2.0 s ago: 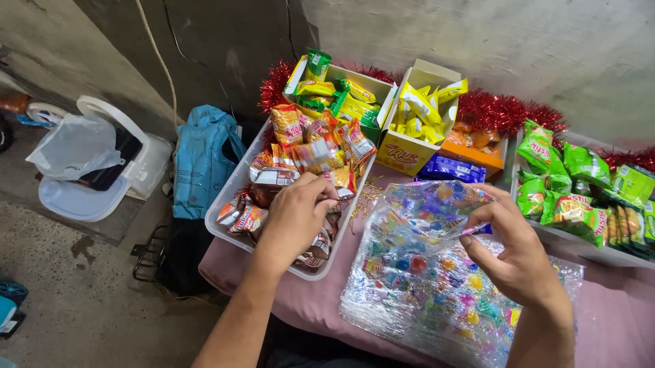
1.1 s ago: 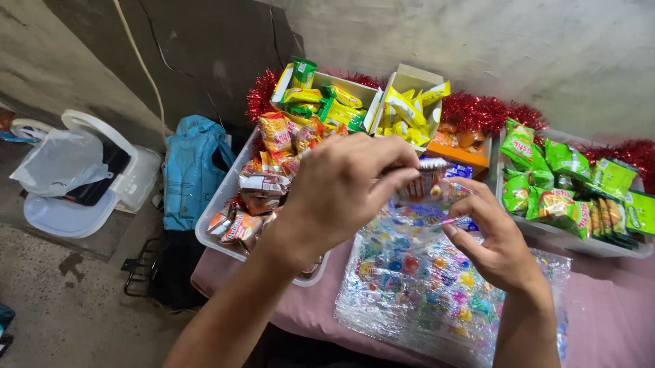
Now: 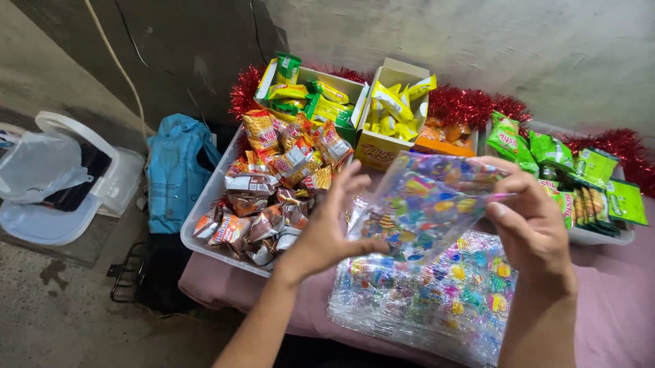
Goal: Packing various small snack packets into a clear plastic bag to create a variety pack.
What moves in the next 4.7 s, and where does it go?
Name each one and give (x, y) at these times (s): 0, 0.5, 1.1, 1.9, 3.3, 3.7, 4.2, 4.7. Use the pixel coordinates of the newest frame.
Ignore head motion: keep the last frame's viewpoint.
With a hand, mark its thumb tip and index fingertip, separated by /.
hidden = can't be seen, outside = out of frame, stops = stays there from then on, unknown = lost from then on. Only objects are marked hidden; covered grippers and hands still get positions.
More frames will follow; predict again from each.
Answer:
clear plastic bag with colorful print: (430, 204) (427, 213) (419, 215) (400, 217) (400, 216) (404, 229) (408, 229) (396, 220)
orange and red snack packet: (296, 163) (296, 163) (296, 163) (302, 152) (404, 140) (440, 179) (440, 178) (415, 197)
left hand: (387, 251)/(357, 162) (397, 259)/(381, 195) (332, 177)/(333, 158) (312, 167)/(310, 126) (387, 130)/(380, 125) (421, 171)/(407, 168) (405, 222)/(373, 161) (400, 217)/(364, 156)
right hand: (495, 207)/(494, 199) (493, 218)/(493, 215) (469, 225)/(471, 222) (440, 223)/(439, 221) (442, 211)/(435, 210) (446, 193)/(432, 183) (452, 185)/(440, 174) (425, 193)/(428, 201)

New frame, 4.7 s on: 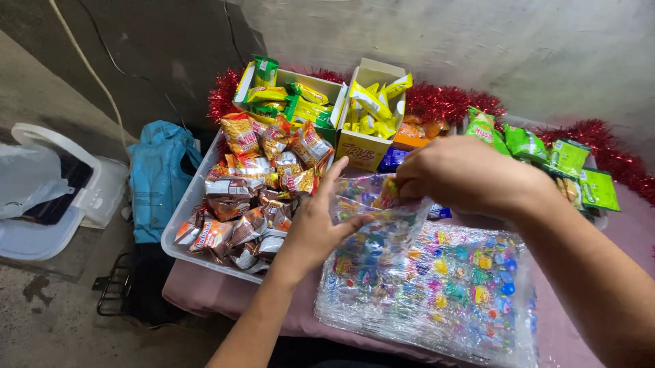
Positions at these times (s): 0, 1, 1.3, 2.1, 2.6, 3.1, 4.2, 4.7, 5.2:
clear plastic bag with colorful print: (377, 217) (373, 222) (377, 217) (393, 179) (399, 201) (396, 215) (374, 215) stops
orange and red snack packet: (389, 192) (390, 217) (391, 225) (408, 198) (408, 216) hidden hidden hidden hidden
left hand: (379, 213)/(344, 154) (376, 210)/(347, 164) (378, 214)/(340, 164) (385, 234)/(366, 198) (386, 244)/(370, 217) (383, 255)/(378, 234) (367, 246)/(354, 220) (364, 244)/(337, 221) (367, 250)/(357, 233)
right hand: (404, 189)/(408, 197) (371, 196)/(391, 216) (406, 214)/(395, 213) (425, 226)/(422, 219) (408, 246)/(426, 236) (459, 232)/(461, 171) (321, 106)/(310, 96) (315, 115)/(294, 101) (307, 114)/(314, 108)

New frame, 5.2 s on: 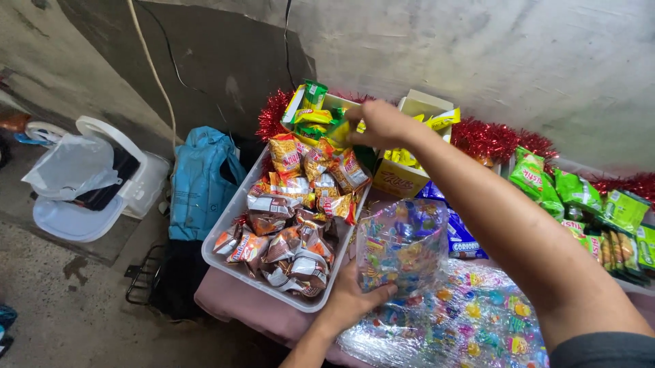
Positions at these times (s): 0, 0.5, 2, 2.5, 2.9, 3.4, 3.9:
clear plastic bag with colorful print: (402, 248) (418, 245) (432, 268) (435, 271) (437, 274) (438, 271) (429, 249)
yellow snack packet with green ends: (346, 131) (484, 147) (439, 240) (408, 252) (406, 253) (402, 254) (394, 257)
left hand: (397, 285)/(386, 264) (405, 281)/(381, 238) (427, 273)/(418, 255) (390, 252)/(411, 235) (391, 251)/(416, 241) (426, 288)/(422, 253) (425, 280)/(410, 254)
right hand: (348, 140)/(355, 135) (546, 117)/(504, 145) (462, 252)/(454, 247) (433, 237)/(429, 237) (415, 239)/(416, 243) (417, 249)/(417, 255) (540, 236)/(543, 206)

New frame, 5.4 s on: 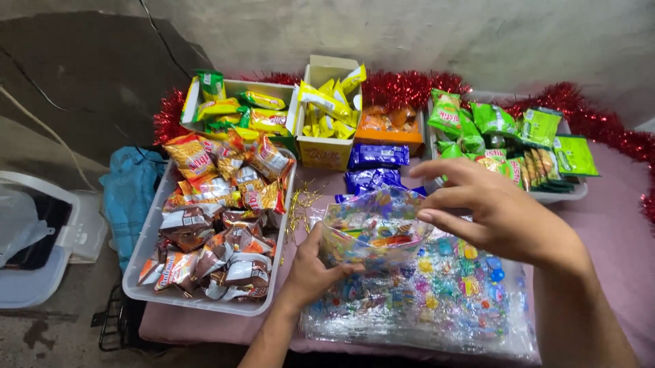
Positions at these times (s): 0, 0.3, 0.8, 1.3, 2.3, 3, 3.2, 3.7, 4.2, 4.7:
clear plastic bag with colorful print: (375, 229) (371, 232) (371, 228) (364, 222) (374, 229) (378, 233) (379, 236) (379, 237) (375, 225) (376, 210)
slim yellow snack packet: (325, 102) (325, 102) (325, 102) (311, 96) (397, 200) (388, 212) (391, 216) (380, 219) (371, 221) (378, 207)
left hand: (363, 266)/(342, 236) (358, 267)/(337, 221) (353, 259)/(328, 210) (348, 254)/(317, 212) (360, 264)/(345, 216) (364, 274)/(344, 210) (374, 278)/(346, 199) (370, 273)/(344, 204) (371, 271)/(349, 209) (377, 265)/(353, 216)
right hand: (423, 221)/(421, 222) (420, 219)/(391, 205) (374, 134)/(365, 123) (307, 120)/(300, 87) (414, 201)/(401, 187) (396, 213)/(385, 196) (392, 224)/(381, 205) (380, 221)/(379, 219) (399, 174)/(380, 173) (380, 270)/(400, 221)

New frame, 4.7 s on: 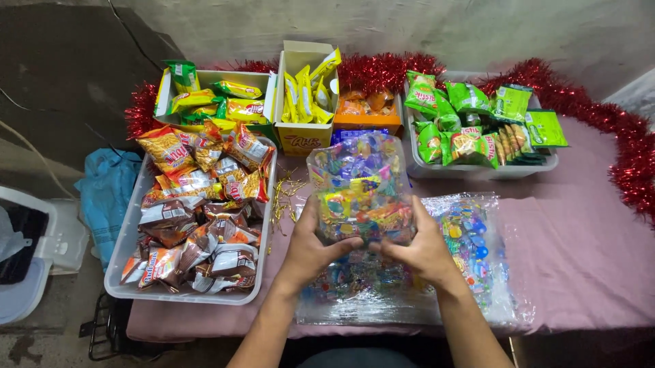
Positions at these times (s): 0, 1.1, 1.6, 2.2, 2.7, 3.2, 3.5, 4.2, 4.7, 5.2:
clear plastic bag with colorful print: (361, 192) (372, 204) (351, 211) (334, 214) (334, 201) (357, 201) (364, 207) (373, 211) stops
slim yellow snack packet: (363, 189) (378, 197) (350, 211) (333, 207) (335, 196) (357, 195) (365, 201) (374, 207) (383, 208) (381, 197)
dark blue cookie packet: hidden hidden hidden (384, 184) (388, 161) (439, 134) (434, 137) (401, 198) hidden hidden
left hand: (365, 245)/(339, 200) (358, 254)/(343, 196) (340, 260)/(329, 224) (332, 254)/(320, 229) (337, 244)/(298, 208) (347, 243)/(314, 203) (350, 249)/(326, 202) (355, 251)/(350, 219) (364, 251)/(358, 220) (364, 244)/(356, 200)
right hand: (369, 250)/(385, 202) (412, 217)/(422, 217) (421, 181)/(418, 165) (393, 198)/(376, 167) (391, 171)/(388, 149) (480, 108)/(468, 117) (471, 110)/(471, 111) (399, 176)/(400, 177) (404, 196)/(401, 202) (415, 196)/(423, 195)

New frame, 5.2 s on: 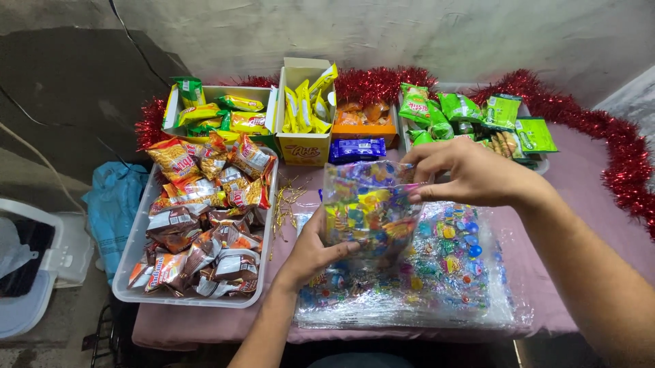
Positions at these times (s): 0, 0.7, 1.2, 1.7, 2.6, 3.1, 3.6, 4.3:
clear plastic bag with colorful print: (372, 213) (390, 210) (385, 221) (370, 211) (363, 204) (380, 196) (378, 200) (378, 205)
slim yellow snack packet: (374, 200) (392, 207) (379, 221) (366, 204) (362, 194) (377, 190) (380, 191) hidden
dark blue cookie packet: hidden (415, 210) (402, 224) (389, 205) (395, 197) (399, 192) hidden hidden
small orange snack packet: hidden hidden hidden hidden (348, 97) (426, 96) (401, 177) hidden
left hand: (360, 247)/(352, 206) (376, 252)/(362, 219) (365, 254)/(354, 222) (358, 242)/(347, 217) (344, 220)/(341, 194) (367, 230)/(357, 194) (358, 213)/(354, 185) (354, 207)/(354, 184)
right hand: (406, 199)/(414, 198) (435, 173)/(415, 193) (433, 154)/(422, 147) (358, 118)/(351, 119) (364, 94)/(350, 91) (430, 101)/(427, 88) (408, 176)/(396, 170) (383, 182)/(377, 181)

